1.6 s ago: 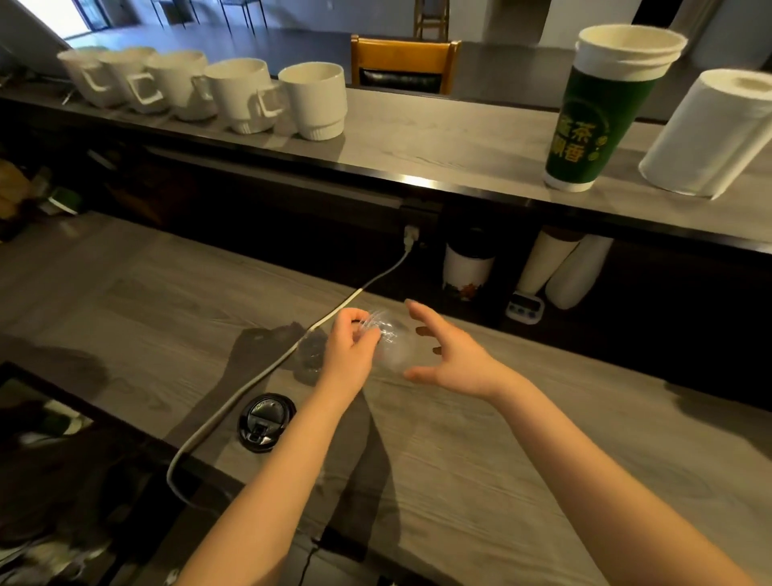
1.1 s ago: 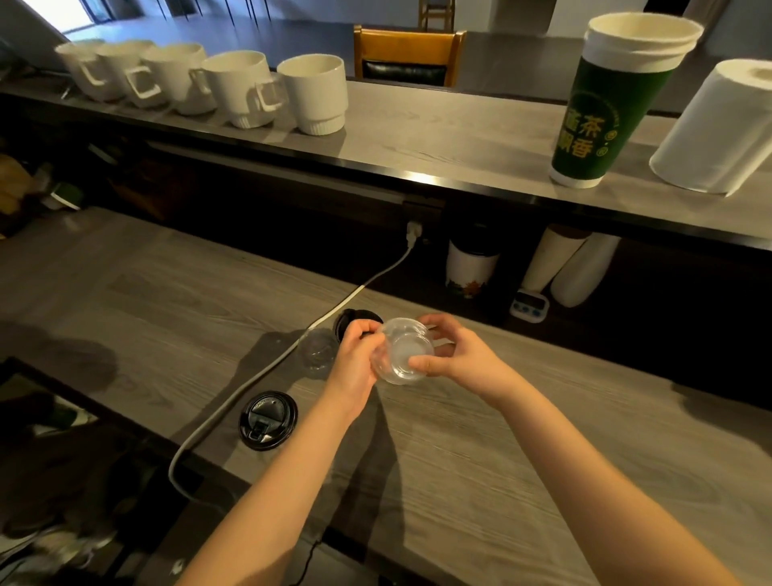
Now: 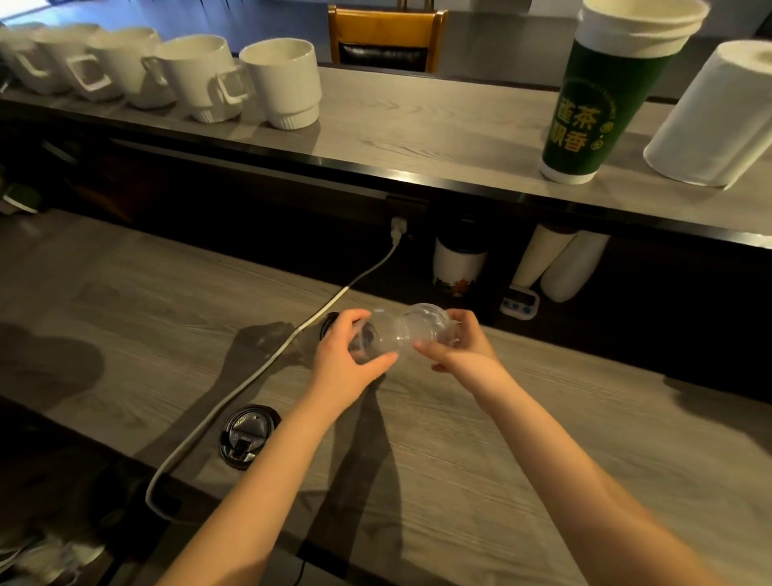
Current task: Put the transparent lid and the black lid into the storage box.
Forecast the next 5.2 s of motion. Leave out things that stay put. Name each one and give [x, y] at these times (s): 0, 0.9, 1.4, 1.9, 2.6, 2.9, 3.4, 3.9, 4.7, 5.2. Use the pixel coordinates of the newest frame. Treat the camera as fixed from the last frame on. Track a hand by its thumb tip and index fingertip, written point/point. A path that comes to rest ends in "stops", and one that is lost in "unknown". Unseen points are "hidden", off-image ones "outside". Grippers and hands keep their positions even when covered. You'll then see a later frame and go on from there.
transparent plastic dome lid: [427, 330] [368, 346] [287, 313] [303, 323] [580, 372] outside outside outside outside outside
black cup lid: [330, 326] [330, 326] [340, 334] [370, 336] [721, 430] outside outside outside outside outside
left hand: [394, 358]/[375, 318] [359, 360]/[346, 330] [290, 319]/[262, 305] [307, 326]/[281, 309] [586, 380]/[547, 340] outside outside outside outside outside
right hand: [413, 338]/[439, 311] [380, 327]/[372, 320] [336, 348]/[354, 304] [362, 360]/[380, 311] [677, 449]/[743, 390] outside outside outside outside outside

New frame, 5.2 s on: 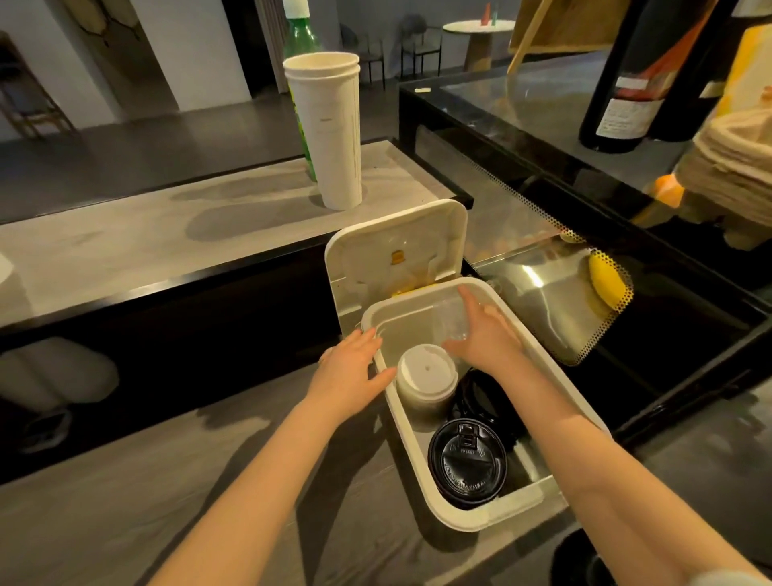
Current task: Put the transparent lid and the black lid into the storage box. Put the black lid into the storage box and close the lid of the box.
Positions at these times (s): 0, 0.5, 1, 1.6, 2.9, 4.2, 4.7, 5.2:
transparent plastic dome lid: [451, 320] [459, 328] [457, 333] [455, 335] hidden hidden hidden [448, 336]
black cup lid: outside outside outside outside outside outside outside [234, 452]
left hand: [396, 365]/[381, 325] [396, 367]/[383, 328] [396, 367]/[383, 330] [427, 387]/[421, 371] outside outside outside [211, 506]/[184, 414]
right hand: [441, 342]/[461, 283] [463, 328]/[470, 304] [460, 339]/[471, 329] [457, 346]/[458, 304] [46, 532]/[44, 487] outside outside [241, 450]/[245, 419]

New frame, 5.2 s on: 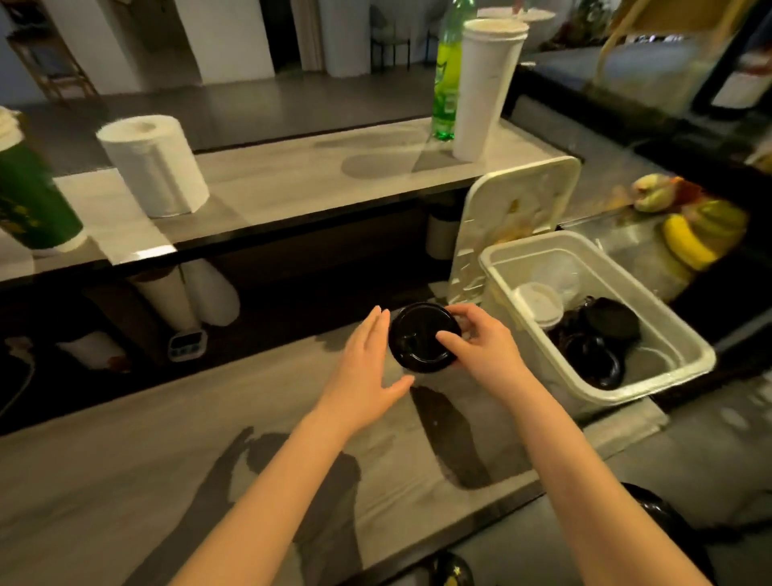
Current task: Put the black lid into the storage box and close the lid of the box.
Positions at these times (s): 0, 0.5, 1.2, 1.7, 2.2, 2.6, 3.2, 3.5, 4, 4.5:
black cup lid: [423, 337] [613, 293] [600, 359] [587, 360] [590, 362] [594, 358] [590, 351] stops
white storage box lid with yellow tape: [513, 217] [513, 217] [513, 217] [513, 217] [513, 217] [513, 217] [513, 217] [499, 213] [485, 220] [487, 218]
left hand: [417, 372]/[388, 304] [558, 339]/[544, 306] [554, 323]/[544, 301] [541, 320]/[530, 320] [587, 338]/[549, 312] [598, 337]/[547, 320] [562, 255]/[534, 231] [527, 185]/[507, 157] [515, 182]/[500, 185] [520, 168]/[508, 179]
right hand: [436, 333]/[439, 310] [619, 288]/[624, 273] [596, 353]/[587, 322] [580, 355]/[579, 315] [614, 316]/[602, 292] [604, 312]/[584, 300] [587, 239]/[585, 214] [568, 174]/[567, 143] [550, 167]/[552, 168] [548, 165]/[551, 172]

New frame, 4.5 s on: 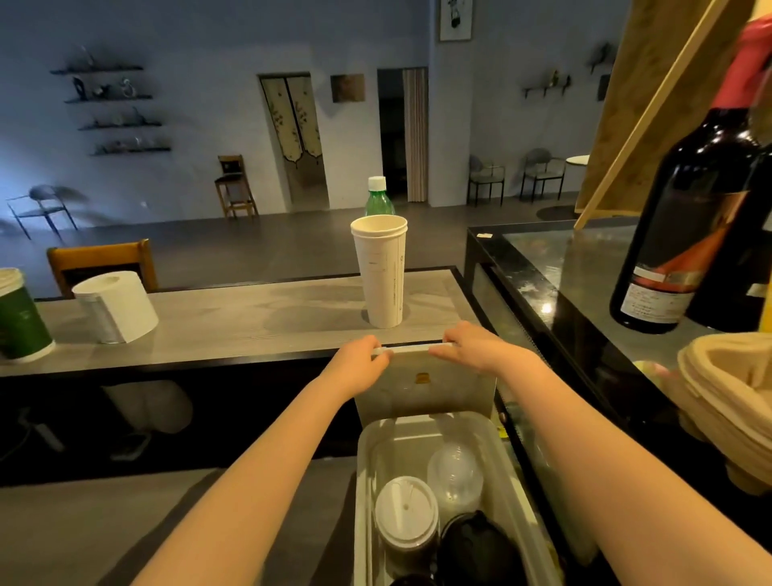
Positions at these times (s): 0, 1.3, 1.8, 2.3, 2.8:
white storage box lid with yellow tape: [423, 379] [442, 501] [447, 526] [447, 525] [440, 468]
white plastic storage box: [450, 507] [450, 507] [450, 507] [450, 507] outside
left hand: [391, 349]/[384, 356] outside/[399, 575] outside outside outside/[416, 524]
right hand: [426, 348]/[441, 354] outside outside outside outside/[473, 520]

